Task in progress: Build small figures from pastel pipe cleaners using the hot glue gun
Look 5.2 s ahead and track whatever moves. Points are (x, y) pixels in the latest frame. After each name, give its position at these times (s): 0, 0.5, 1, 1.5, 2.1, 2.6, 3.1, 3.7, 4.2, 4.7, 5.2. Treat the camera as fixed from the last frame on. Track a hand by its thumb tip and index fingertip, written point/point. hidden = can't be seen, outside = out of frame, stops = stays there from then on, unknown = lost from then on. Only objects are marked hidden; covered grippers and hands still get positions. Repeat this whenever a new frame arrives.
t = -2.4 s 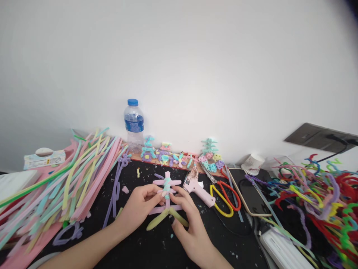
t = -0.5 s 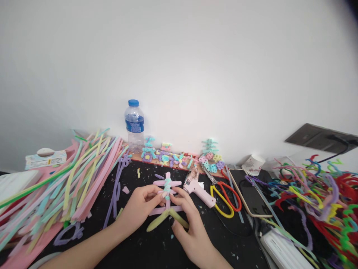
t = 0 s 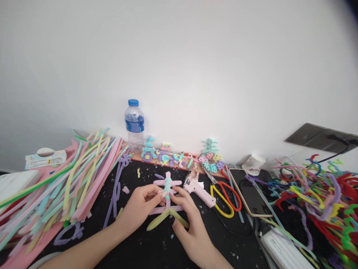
pastel pipe cleaner figure: (167, 199) (169, 197) (172, 196) (171, 194) (176, 192) (188, 183) (185, 185) (171, 196) (168, 198) (166, 198) (172, 193)
left hand: (167, 193)/(166, 200) (166, 191)/(168, 196) (163, 186)/(170, 193) (161, 184)/(167, 187) (166, 189)/(173, 187) (162, 186)/(162, 188) (169, 190)/(171, 190) (169, 194)/(174, 193) (168, 190)/(172, 202) (169, 191)/(171, 204) (169, 191)/(173, 188)
right hand: (177, 220)/(171, 199) (177, 218)/(173, 195) (171, 221)/(175, 192) (169, 224)/(174, 189) (183, 204)/(178, 192) (197, 190)/(189, 194) (189, 193)/(185, 198) (179, 201)/(176, 202) (176, 203)/(175, 206) (174, 205)/(176, 205) (179, 201)/(181, 202)

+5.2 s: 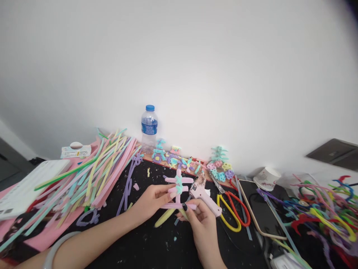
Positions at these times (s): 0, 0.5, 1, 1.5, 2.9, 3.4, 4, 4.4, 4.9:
pastel pipe cleaner figure: (178, 196) (184, 193) (181, 195) (181, 195) (176, 211) (155, 168) (175, 190) stops
long purple pipe cleaner: (129, 182) (129, 182) (130, 179) (125, 167) (161, 231) (257, 237) (249, 214) (233, 208) (235, 209)
right hand: (185, 204)/(186, 206) (191, 201)/(191, 202) (189, 203)/(189, 205) (188, 204)/(188, 206) (187, 211)/(183, 201) (215, 197)/(204, 194) (214, 193)/(208, 198) (205, 194)/(197, 199) (199, 195)/(195, 202)

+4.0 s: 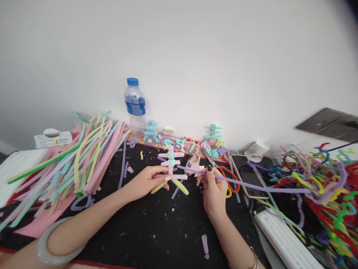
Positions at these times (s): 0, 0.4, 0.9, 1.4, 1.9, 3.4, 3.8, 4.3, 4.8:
pastel pipe cleaner figure: (171, 169) (172, 169) (172, 169) (171, 169) (172, 173) (158, 147) (155, 146) (159, 149) (159, 148)
long purple pipe cleaner: (241, 183) (227, 179) (228, 180) (228, 180) (228, 180) (248, 196) (189, 207) (182, 208) (182, 208)
left hand: (171, 177)/(174, 176) (171, 178)/(173, 176) (170, 174)/(174, 174) (169, 174)/(173, 171) (170, 180)/(175, 179) (156, 157)/(156, 152) (153, 153)/(150, 148) (157, 156)/(152, 154) (158, 156)/(154, 154)
right hand: (209, 168)/(203, 173) (200, 170)/(193, 175) (195, 171)/(191, 178) (192, 172)/(191, 176) (191, 173)/(190, 176) (202, 170)/(199, 171) (186, 182)/(176, 170) (198, 179)/(200, 162) (204, 174)/(206, 162)

